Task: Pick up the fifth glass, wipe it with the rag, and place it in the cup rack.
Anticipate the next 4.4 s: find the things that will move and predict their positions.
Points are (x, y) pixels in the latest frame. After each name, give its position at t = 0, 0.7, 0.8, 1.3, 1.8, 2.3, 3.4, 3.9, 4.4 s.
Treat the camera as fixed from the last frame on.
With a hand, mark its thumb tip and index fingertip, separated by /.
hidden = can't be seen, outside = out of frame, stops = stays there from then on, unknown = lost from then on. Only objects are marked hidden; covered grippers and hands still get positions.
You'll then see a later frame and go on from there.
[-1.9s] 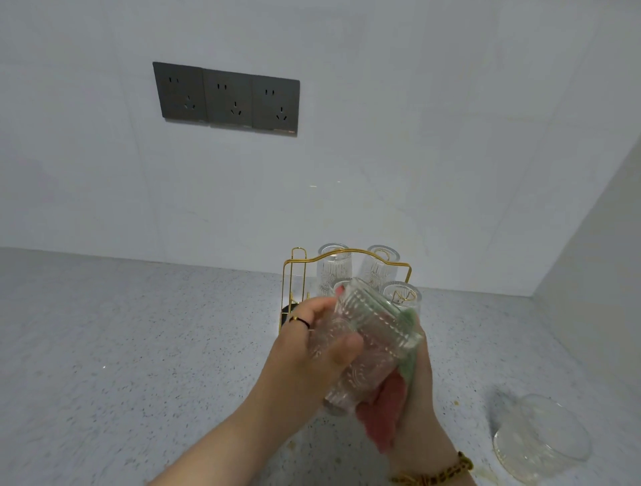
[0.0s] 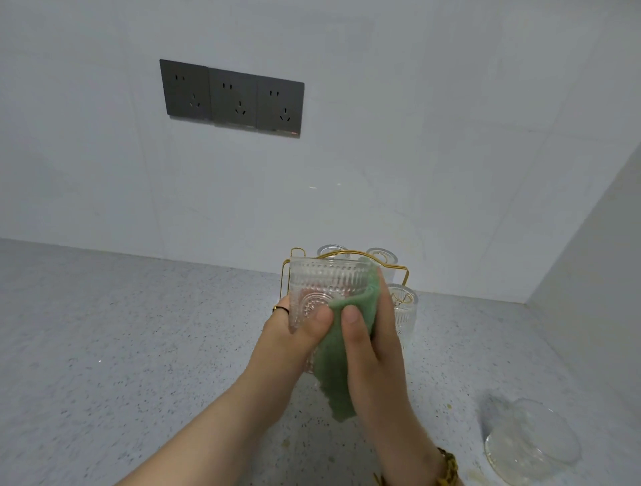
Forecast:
clear embossed glass: (330, 311) (327, 315) (333, 317) (327, 320) (313, 344) (311, 352) (288, 365) (301, 350) (301, 356)
green and pink rag: hidden hidden hidden hidden (387, 339) (354, 336) (310, 377) (295, 348) (300, 355)
left hand: (344, 309)/(341, 292) (359, 314)/(337, 293) (352, 328)/(331, 289) (360, 338)/(333, 303) (326, 407)/(310, 296) (315, 409)/(314, 300) (286, 414)/(307, 313) (295, 382)/(281, 312) (279, 327)/(289, 307)

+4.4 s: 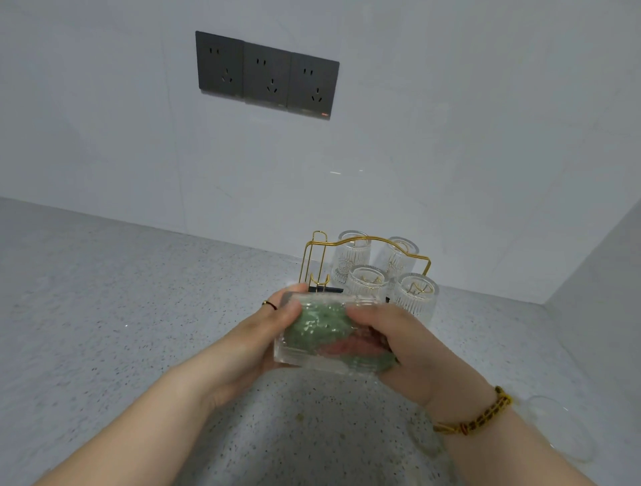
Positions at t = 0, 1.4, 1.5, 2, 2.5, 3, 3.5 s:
clear embossed glass: (330, 333) (330, 315) (320, 319) (322, 335) (320, 339) (317, 322) (323, 337)
green and pink rag: (330, 331) (326, 317) (323, 319) (316, 331) (314, 351) (317, 322) (327, 337)
left hand: (312, 302)/(320, 285) (297, 338)/(317, 291) (298, 353)/(299, 260) (318, 379)/(322, 307) (303, 328)/(324, 326) (315, 362)/(312, 287) (323, 392)/(314, 278)
right hand: (333, 314)/(308, 313) (335, 309)/(307, 305) (337, 305)/(304, 306) (320, 360)/(297, 331) (306, 365)/(286, 337) (304, 381)/(283, 328) (335, 323)/(300, 317)

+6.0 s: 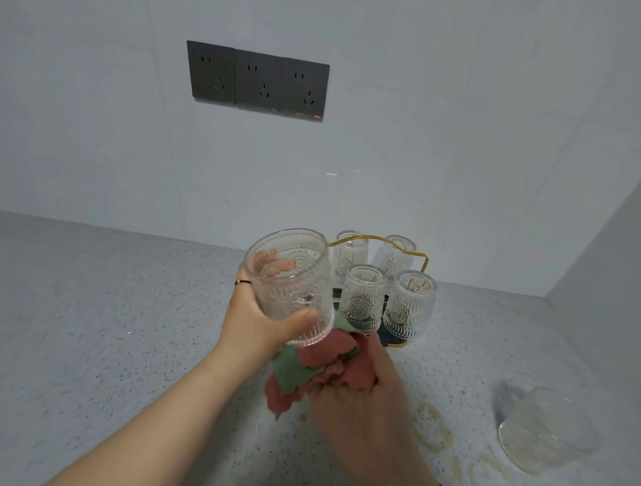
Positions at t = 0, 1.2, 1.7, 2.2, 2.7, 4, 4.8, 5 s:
clear embossed glass: (292, 286) (310, 337) (306, 346) (309, 340) (305, 331) (311, 344) (312, 337) (303, 310)
green and pink rag: (319, 366) (336, 321) (330, 322) (340, 324) (340, 331) (338, 324) (351, 338) (363, 331)
left hand: (330, 323)/(293, 263) (319, 388)/(316, 287) (307, 395)/(309, 303) (317, 389)/(313, 310) (315, 366)/(289, 290) (331, 387)/(315, 306) (296, 355)/(303, 316) (286, 323)/(284, 274)
right hand: (348, 313)/(313, 302) (308, 306)/(306, 304) (318, 302)/(310, 300) (329, 308)/(326, 308) (316, 314)/(312, 324) (330, 316)/(326, 327) (337, 330)/(332, 330) (353, 320)/(343, 314)

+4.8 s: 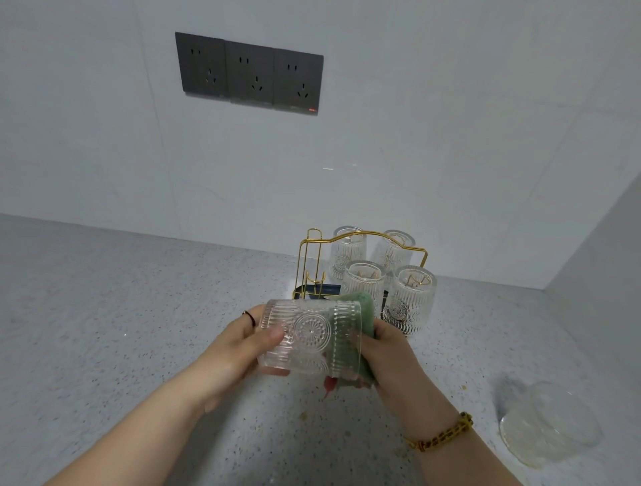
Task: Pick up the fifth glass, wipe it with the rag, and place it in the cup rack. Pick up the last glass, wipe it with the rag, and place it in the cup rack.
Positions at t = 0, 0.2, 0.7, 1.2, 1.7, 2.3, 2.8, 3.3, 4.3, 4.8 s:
clear embossed glass: (311, 338) (301, 309) (292, 217) (317, 218) (311, 249) stops
green and pink rag: (351, 338) (363, 330) (370, 337) (373, 346) (381, 346) (374, 357) (393, 360) (396, 401) outside outside
left hand: (293, 359)/(301, 317) (283, 326)/(281, 274) (294, 209)/(277, 172) (328, 216)/(316, 182) (322, 247)/(321, 217) (319, 248)/(321, 220) (394, 323)/(412, 302) (415, 370)/(421, 372) (532, 449)/(550, 400) (574, 466)/(515, 370)
right hand: (336, 329)/(331, 330) (352, 319)/(342, 313) (370, 323)/(359, 315) (369, 332)/(364, 330) (379, 330)/(362, 334) (362, 335)/(357, 340) (389, 347)/(379, 339) (397, 389)/(397, 370) (554, 463)/(528, 450) outside

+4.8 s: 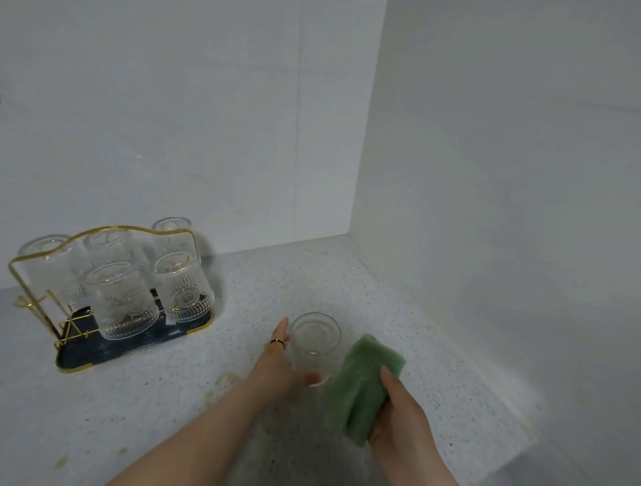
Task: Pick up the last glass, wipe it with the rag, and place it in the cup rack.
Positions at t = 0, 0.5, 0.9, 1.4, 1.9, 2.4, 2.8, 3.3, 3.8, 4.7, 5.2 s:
clear embossed glass: (316, 347) (317, 345) (271, 335) outside outside outside outside outside outside outside outside
green and pink rag: (361, 388) (368, 373) (347, 343) outside outside outside outside outside outside outside outside
left hand: (325, 374)/(287, 313) (336, 365)/(298, 314) (277, 338)/(252, 298) outside/(3, 325) outside outside outside outside outside outside outside
right hand: (378, 364)/(361, 362) (380, 353)/(363, 352) (358, 324)/(345, 316) outside outside outside outside outside outside outside outside

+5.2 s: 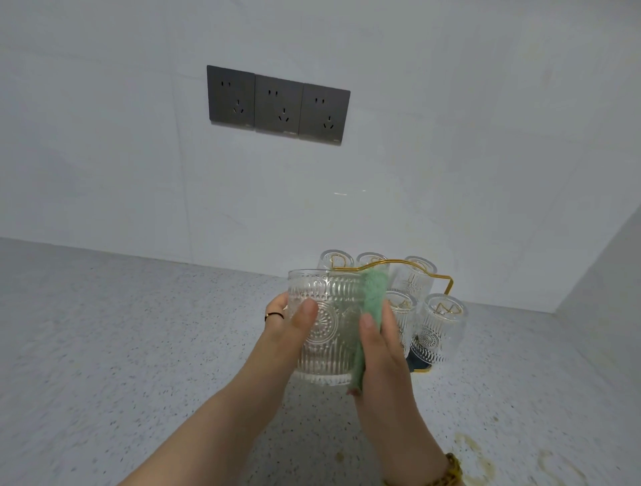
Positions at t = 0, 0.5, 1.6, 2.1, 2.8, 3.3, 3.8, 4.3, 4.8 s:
green and pink rag: (370, 316) (362, 315) (354, 319) (359, 316) (362, 313) (361, 313) (347, 318) (371, 315) (358, 315)
left hand: (324, 289)/(306, 276) (323, 314)/(348, 310) (319, 309)/(312, 312) (318, 291)/(321, 298) (313, 300)/(325, 297) (350, 325)/(336, 314) (298, 302)/(331, 324) (343, 341)/(339, 314) (356, 337)/(333, 338)
right hand: (349, 306)/(359, 276) (350, 323)/(350, 272) (334, 325)/(348, 284) (346, 319)/(345, 282) (347, 311)/(351, 279) (349, 309)/(347, 281) (332, 329)/(348, 284) (354, 310)/(348, 292) (347, 333)/(351, 282)

